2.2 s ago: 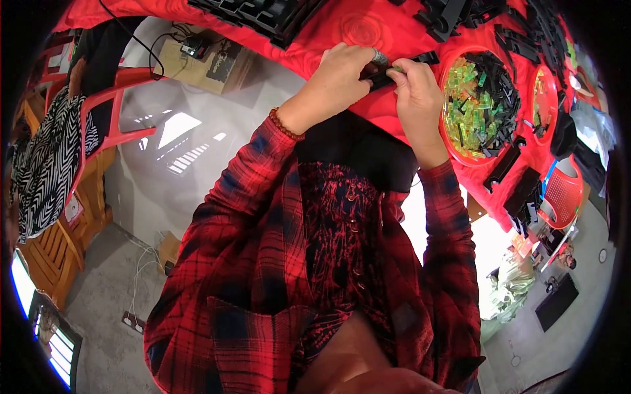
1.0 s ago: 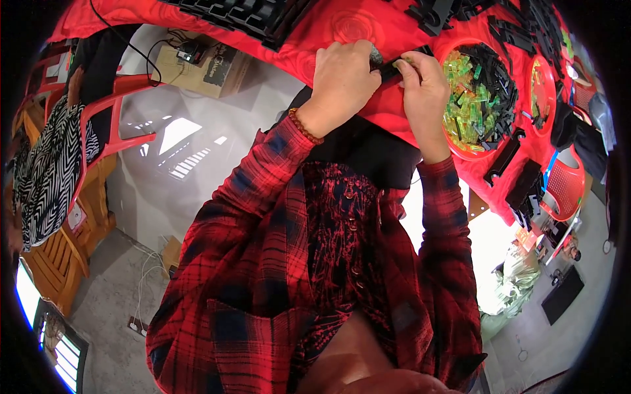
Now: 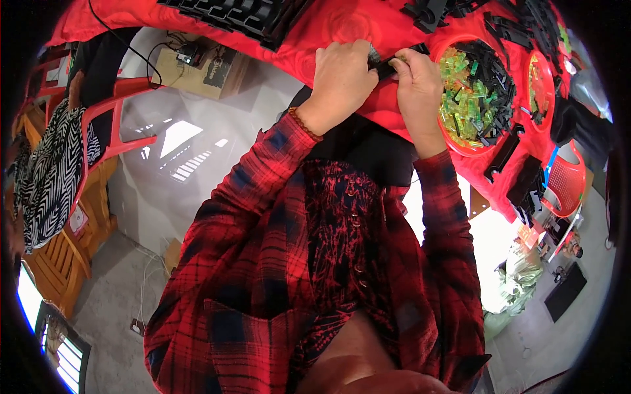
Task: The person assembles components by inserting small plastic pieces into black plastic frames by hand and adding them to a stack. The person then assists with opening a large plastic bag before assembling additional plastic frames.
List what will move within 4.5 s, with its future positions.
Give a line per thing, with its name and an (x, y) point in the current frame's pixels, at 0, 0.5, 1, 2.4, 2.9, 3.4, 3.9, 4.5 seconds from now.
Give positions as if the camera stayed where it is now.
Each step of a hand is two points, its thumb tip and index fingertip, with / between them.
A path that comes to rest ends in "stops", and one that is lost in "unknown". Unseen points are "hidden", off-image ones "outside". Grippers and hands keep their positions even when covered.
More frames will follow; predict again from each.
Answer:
long black plastic frame: (385, 68) (380, 73) (380, 76) (378, 81) stops
small translucent green plastic piece: (393, 61) (394, 59) (397, 55) (420, 90) (397, 92) stops
left hand: (372, 68)/(363, 61) (344, 81)/(349, 72) (351, 79)/(363, 58) (357, 83)/(366, 65) (357, 87)/(355, 65) stops
right hand: (394, 62)/(400, 56) (395, 60)/(401, 54) (402, 57)/(402, 51) (428, 90)/(429, 82) (397, 96)/(402, 90) stops

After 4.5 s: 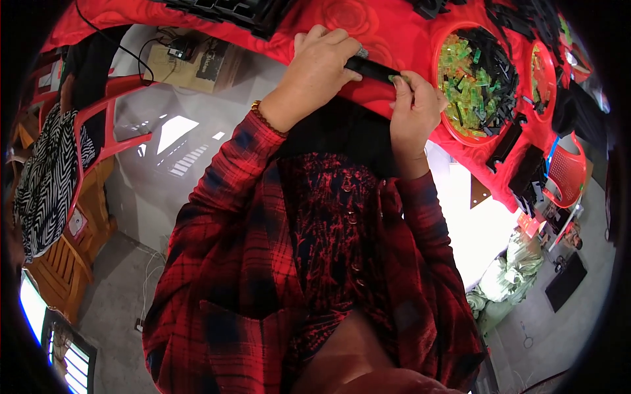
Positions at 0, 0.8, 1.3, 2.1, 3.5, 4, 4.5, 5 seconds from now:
long black plastic frame: (373, 69) (377, 79) (390, 100) (357, 110) (382, 97) stops
left hand: (356, 75)/(353, 57) (348, 83)/(348, 63) (369, 110)/(364, 79) (373, 43)/(388, 65) (374, 83)/(384, 112) (371, 85)/(382, 113) (374, 82)/(385, 107) (374, 82)/(383, 106)
right hand: (395, 81)/(401, 75) (470, 86)/(484, 75) (460, 82)/(451, 74) (380, 140)/(381, 112) (376, 112)/(394, 91) (377, 115)/(394, 94) (378, 109)/(399, 87) (379, 110)/(397, 90)

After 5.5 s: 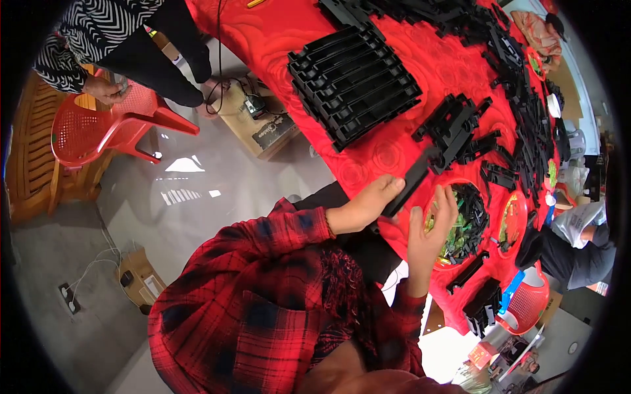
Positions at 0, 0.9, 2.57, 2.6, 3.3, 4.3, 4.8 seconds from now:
long black plastic frame: (412, 179) (411, 59) (397, 48) (397, 48) (404, 49) stops
left hand: (402, 182)/(404, 197) (376, 217)/(385, 212) (371, 220)/(382, 213) stops
right hand: (416, 209)/(442, 187) (424, 86)/(431, 74) (407, 68)/(416, 56) (407, 68)/(416, 56) (415, 69)/(422, 61) (411, 75)/(420, 62) (408, 75)/(419, 62)

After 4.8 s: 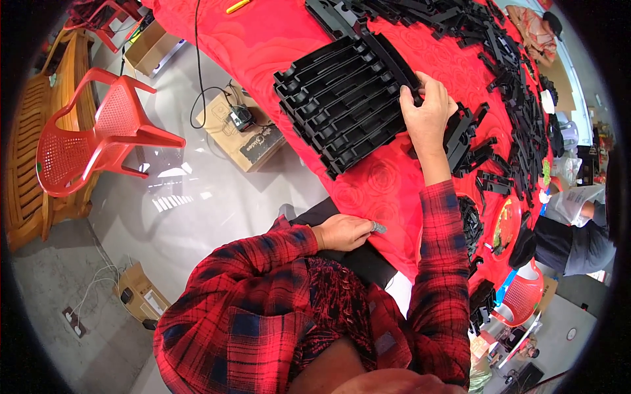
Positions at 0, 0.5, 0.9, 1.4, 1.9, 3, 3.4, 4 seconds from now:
long black plastic frame: (398, 65) (400, 66) (383, 148) (397, 181) (398, 194) (400, 192) (407, 153) (402, 66)
left hand: (368, 237)/(374, 230) (369, 238)/(376, 230) (366, 158)/(399, 149) (382, 165)/(408, 172) (393, 187)/(409, 190) (389, 183)/(397, 189) (397, 157)/(413, 158) (370, 231)/(387, 214)
right hand: (404, 90)/(418, 75) (408, 96)/(422, 83) (395, 195)/(418, 179) (399, 210)/(418, 183) (395, 213)/(410, 183) (390, 207)/(409, 187) (396, 212)/(430, 175) (416, 100)/(428, 75)

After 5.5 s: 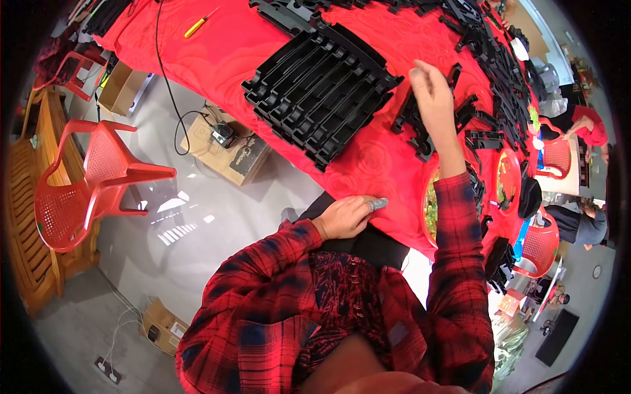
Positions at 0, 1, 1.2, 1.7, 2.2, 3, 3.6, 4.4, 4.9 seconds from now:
long black plastic frame: (437, 111) (437, 111) (437, 111) (437, 111) (437, 111) (435, 111) (397, 176) (404, 197) (401, 194)
left hand: (370, 218)/(383, 203) (369, 217)/(382, 201) (365, 216)/(378, 200) (364, 218)/(377, 204) (360, 217)/(370, 200) (425, 153)/(419, 129) (374, 196)/(368, 177) (374, 203)/(372, 181) (373, 185)/(371, 176)
right hand: (412, 73)/(417, 63) (393, 87)/(406, 68) (392, 101)/(403, 84) (385, 182)/(381, 181) (384, 180)/(381, 177) (382, 188)/(383, 177) (404, 191)/(401, 179) (414, 201)/(407, 186) (425, 211)/(415, 202)

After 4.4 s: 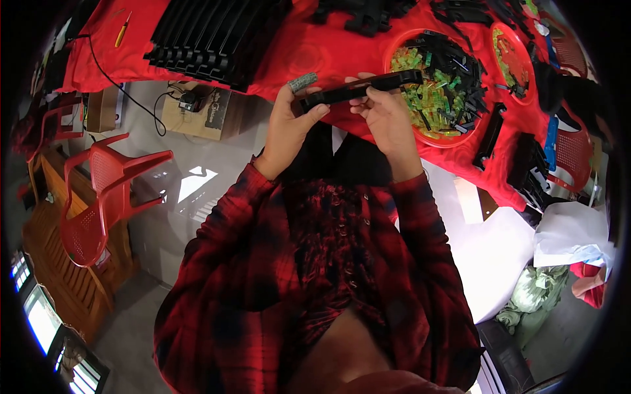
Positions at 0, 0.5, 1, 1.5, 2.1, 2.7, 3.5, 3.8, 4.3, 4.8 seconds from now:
long black plastic frame: (359, 89) (353, 85) (334, 56) (328, 61) (329, 59) (336, 59) (336, 66) (338, 68) (354, 14) (346, 17)
left hand: (322, 106)/(313, 82) (314, 86)/(310, 78) (312, 74)/(304, 70) (307, 83)/(289, 73) (301, 85)/(279, 68) (316, 88)/(302, 64) (317, 89)/(304, 80) (320, 93)/(302, 90) (340, 35)/(323, 18) (345, 43)/(320, 22)
right hand: (372, 90)/(361, 76) (394, 99)/(380, 93) (359, 121)/(348, 113) (355, 119)/(345, 115) (354, 116)/(343, 115) (364, 116)/(356, 112) (357, 123)/(357, 116) (356, 123)/(356, 114) (351, 136)/(351, 127) (469, 223)/(479, 212)

